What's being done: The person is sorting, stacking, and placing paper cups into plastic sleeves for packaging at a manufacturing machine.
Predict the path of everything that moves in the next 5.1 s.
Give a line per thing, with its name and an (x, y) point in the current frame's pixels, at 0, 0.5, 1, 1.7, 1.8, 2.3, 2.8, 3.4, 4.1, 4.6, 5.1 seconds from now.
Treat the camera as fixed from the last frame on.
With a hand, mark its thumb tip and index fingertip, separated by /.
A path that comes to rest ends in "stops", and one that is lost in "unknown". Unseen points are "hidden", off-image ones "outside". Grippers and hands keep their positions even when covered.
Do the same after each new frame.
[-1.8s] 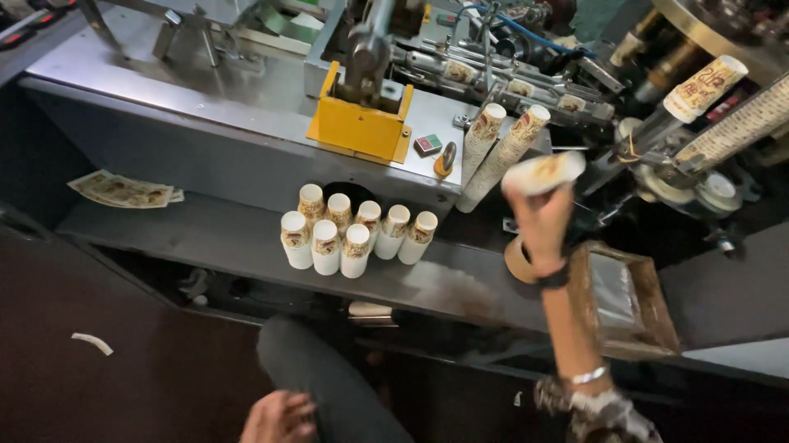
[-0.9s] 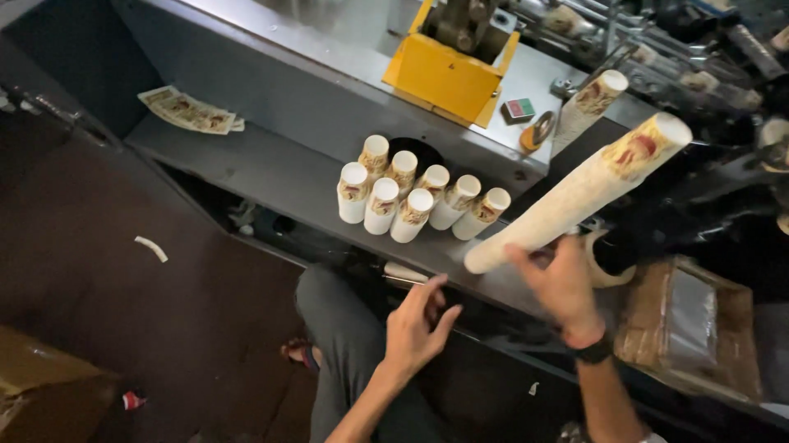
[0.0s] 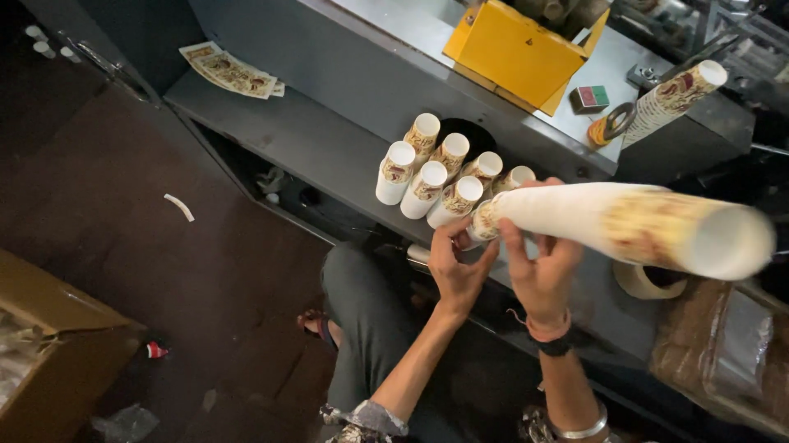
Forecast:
stack of printed paper cups: (616, 224) (584, 263) (551, 241) (544, 271) (541, 269) (545, 270) (545, 270) (558, 272) (579, 289) (576, 286) (569, 259)
left hand: (494, 240)/(466, 221) (498, 270)/(478, 244) (516, 263)/(490, 238) (472, 310)/(464, 283) (448, 329)/(447, 310) (445, 349)/(445, 340) stops
right hand: (504, 227)/(538, 188) (560, 268)/(609, 236) (515, 251)/(552, 216) (522, 280)/(542, 268) (515, 279)/(534, 274) (604, 261)/(633, 229) (748, 76)/outside (543, 272)/(571, 252) (556, 291)/(587, 282) (543, 292)/(589, 270) (542, 265)/(570, 248)

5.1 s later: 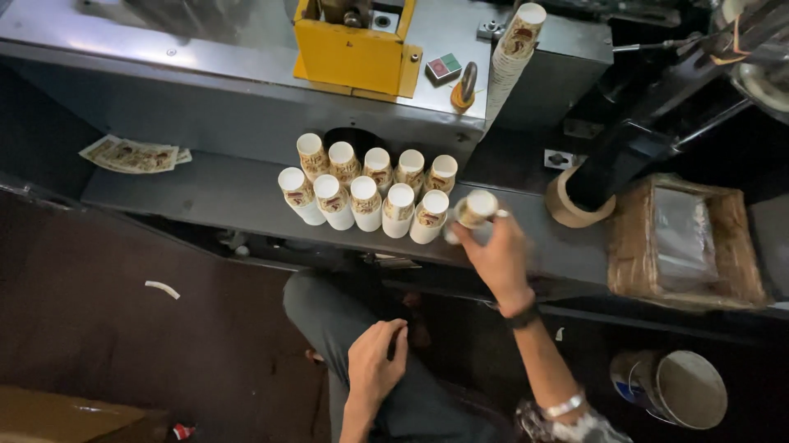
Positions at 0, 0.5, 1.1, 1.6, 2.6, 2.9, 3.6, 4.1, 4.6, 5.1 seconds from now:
stack of printed paper cups: (473, 212) (473, 184) stops
stack of printed paper cups: (513, 59) (513, 59) (541, 128) (476, 210) (519, 226) (497, 235) (497, 230) (493, 238) (492, 233) (504, 197)
short stack of paper cups: hidden hidden hidden hidden hidden hidden (514, 213) (562, 201) (531, 201) (531, 201)
right hand: (459, 224)/(478, 199) (508, 170)/(519, 142) (517, 162)/(540, 133) (456, 236)/(474, 212) (500, 242)/(523, 215) (474, 252)/(493, 235) (500, 231)/(520, 197) (537, 214)/(572, 187) (486, 241)/(515, 204) (491, 208)/(509, 189)

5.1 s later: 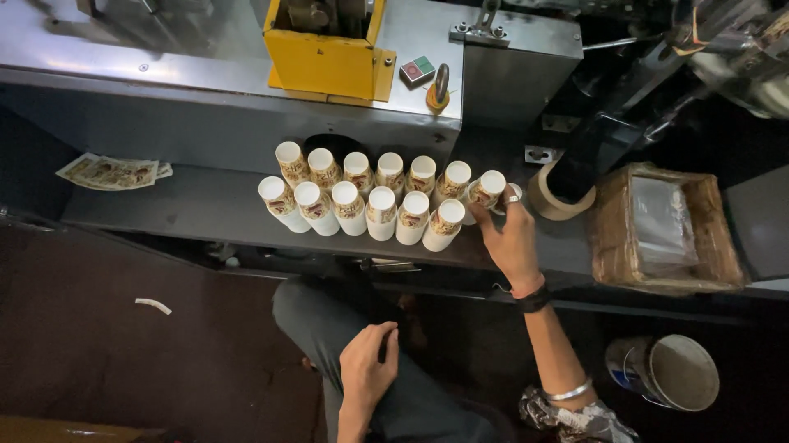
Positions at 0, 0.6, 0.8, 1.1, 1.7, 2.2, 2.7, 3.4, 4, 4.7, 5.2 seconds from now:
stack of printed paper cups: (483, 194) (557, 213) (510, 238) (507, 232) (498, 212) (504, 236) (481, 221) (470, 224) stops
clear plastic sleeves: (662, 221) (662, 221) (662, 221) (662, 221) (662, 221) (662, 221) (662, 221) (662, 221) (656, 206) (747, 200) (321, 348)
left hand: (395, 332)/(393, 326) (397, 334)/(394, 326) (398, 331)/(395, 324) (397, 330)/(394, 324) (397, 330)/(395, 324) (397, 330)/(395, 324) (397, 331)/(394, 325) (398, 332)/(395, 324) (398, 333)/(396, 324) (400, 332)/(396, 324) (338, 362)/(344, 349)
right hand: (471, 206)/(487, 186) (531, 230)/(546, 209) (494, 251)/(519, 235) (492, 246)/(521, 220) (489, 222)/(510, 200) (490, 244)/(508, 226) (471, 235)/(482, 217) (501, 250)/(525, 216) (649, 227)/(657, 223) (747, 223)/(761, 221) (345, 370)/(346, 331)

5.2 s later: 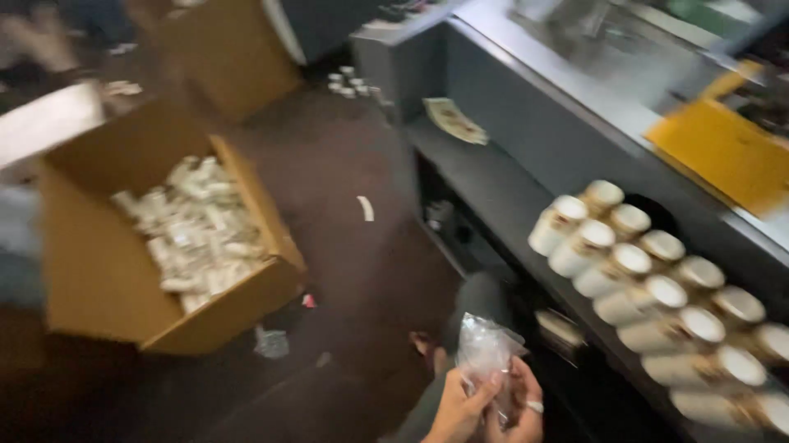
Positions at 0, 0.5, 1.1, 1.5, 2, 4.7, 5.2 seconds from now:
clear plastic sleeves: (488, 354) (464, 352) (460, 356) (467, 362) (476, 361) (447, 337) (474, 339)
left hand: (500, 378)/(506, 374) (462, 352)/(484, 347) (460, 357)/(471, 351) (468, 383)/(466, 382) (472, 365)/(475, 349) (484, 360)/(490, 368) (494, 377)/(498, 372)
right hand: (487, 388)/(512, 363) (483, 399)/(488, 379) (477, 395)/(472, 391) (487, 391)/(500, 369) (487, 392)/(485, 384) unknown

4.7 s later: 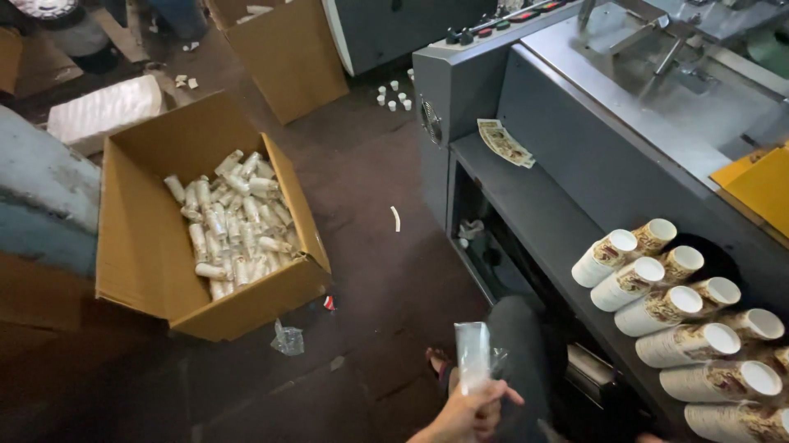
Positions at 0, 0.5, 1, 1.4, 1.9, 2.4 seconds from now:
clear plastic sleeves: (475, 361) (499, 369) (509, 394) outside outside outside
left hand: (508, 391)/(513, 400) (518, 410)/(520, 406) outside/(516, 438) outside outside outside

